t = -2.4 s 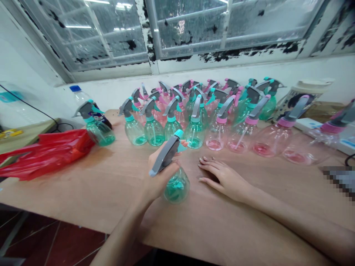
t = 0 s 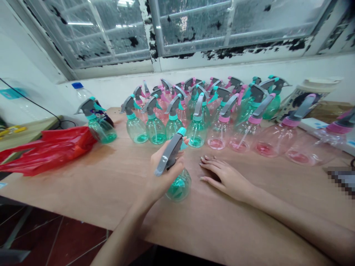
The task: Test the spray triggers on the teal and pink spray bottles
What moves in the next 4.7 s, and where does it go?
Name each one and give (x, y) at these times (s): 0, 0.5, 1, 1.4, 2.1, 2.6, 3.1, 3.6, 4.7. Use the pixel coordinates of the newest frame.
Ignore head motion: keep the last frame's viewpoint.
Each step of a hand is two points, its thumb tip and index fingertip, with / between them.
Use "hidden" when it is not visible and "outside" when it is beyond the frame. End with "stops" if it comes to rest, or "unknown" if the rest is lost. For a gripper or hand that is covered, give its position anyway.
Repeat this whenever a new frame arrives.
teal spray bottle with grey trigger head: (176, 171) (175, 171) (176, 172) (175, 172) (176, 172) (178, 171) (178, 172) (157, 174) (112, 131)
left hand: (186, 158)/(189, 138) (183, 156)/(188, 143) (185, 159)/(190, 140) (185, 159)/(190, 139) (183, 159)/(189, 145) (187, 156)/(192, 142) (188, 169)/(181, 151) (163, 177)/(158, 163) (116, 130)/(113, 125)
right hand: (203, 179)/(198, 167) (203, 179)/(199, 166) (203, 179)/(200, 166) (203, 179)/(200, 167) (203, 179)/(200, 166) (203, 179)/(199, 166) (202, 179)/(198, 166) (200, 178)/(196, 169) (132, 130)/(140, 120)

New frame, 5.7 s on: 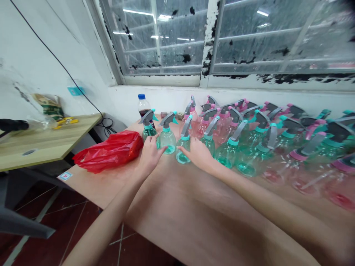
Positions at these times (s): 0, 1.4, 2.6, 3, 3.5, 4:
teal spray bottle with grey trigger head: (167, 136) (206, 144) stops
teal spray bottle with grey trigger head: (184, 143) (281, 227) (279, 223) (283, 225) (279, 223) (278, 221)
left hand: (166, 147)/(161, 135) (297, 213)/(302, 193) (293, 209)/(296, 187) (299, 213)/(304, 192) (294, 213)/(298, 194) (290, 211)/(292, 184)
right hand: (180, 148)/(188, 140) (280, 219)/(269, 197) stops

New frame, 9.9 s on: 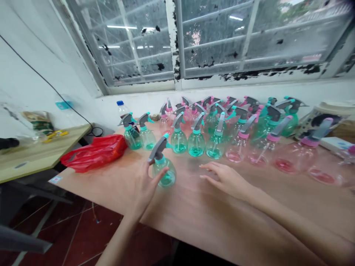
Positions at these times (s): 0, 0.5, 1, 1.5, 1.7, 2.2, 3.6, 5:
teal spray bottle with grey trigger head: (163, 164) (157, 142) (161, 136) (161, 134) stops
teal spray bottle with grey trigger head: (178, 135) (178, 135) (177, 137) (177, 140) (176, 143) (189, 176) (210, 175) (211, 176)
left hand: (165, 167)/(158, 160) (161, 141)/(154, 138) (164, 137)/(156, 131) (161, 138)/(155, 130) (156, 144)/(153, 141) (199, 169)/(194, 150) (220, 167)/(224, 154) (221, 168)/(226, 155)
right hand: (204, 176)/(199, 169) (176, 139)/(182, 132) (173, 138)/(179, 129) (172, 143)/(179, 135) (172, 147)/(180, 137) (182, 187)/(189, 172) (235, 185)/(229, 175) (235, 186)/(228, 175)

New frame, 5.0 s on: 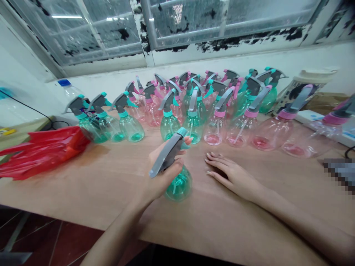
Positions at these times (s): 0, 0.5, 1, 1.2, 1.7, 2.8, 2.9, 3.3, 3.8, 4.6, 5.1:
left hand: (185, 160)/(192, 142) (185, 160)/(191, 140) (185, 161)/(194, 147) (183, 163)/(191, 155) (184, 162)/(191, 143) (185, 161)/(192, 144) (183, 160)/(192, 148) (183, 160)/(189, 151) (183, 161)/(192, 143) (184, 161)/(192, 143) (182, 160)/(185, 157)

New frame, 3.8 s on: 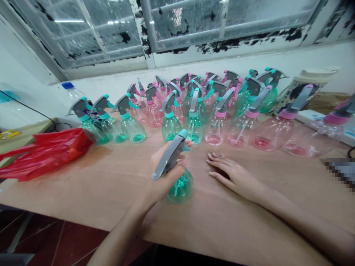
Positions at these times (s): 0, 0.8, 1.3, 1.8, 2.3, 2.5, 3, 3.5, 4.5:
teal spray bottle with grey trigger head: (176, 171) (176, 171) (176, 173) (177, 170) (177, 170) (177, 170) (177, 171) (178, 172) (177, 180)
left hand: (185, 161)/(193, 143) (186, 161)/(194, 144) (184, 161)/(187, 157) (188, 158)/(191, 139) (186, 158)/(192, 140) (186, 157)/(191, 140) (185, 155)/(189, 151) (189, 157)/(193, 142) (178, 178)/(176, 168)
right hand: (212, 174)/(205, 163) (211, 174)/(206, 163) (212, 175)/(206, 163) (212, 174)/(205, 163) (212, 174)/(205, 163) (212, 174)/(205, 163) (211, 174)/(205, 163) (211, 174)/(205, 163) (204, 164)/(199, 158)

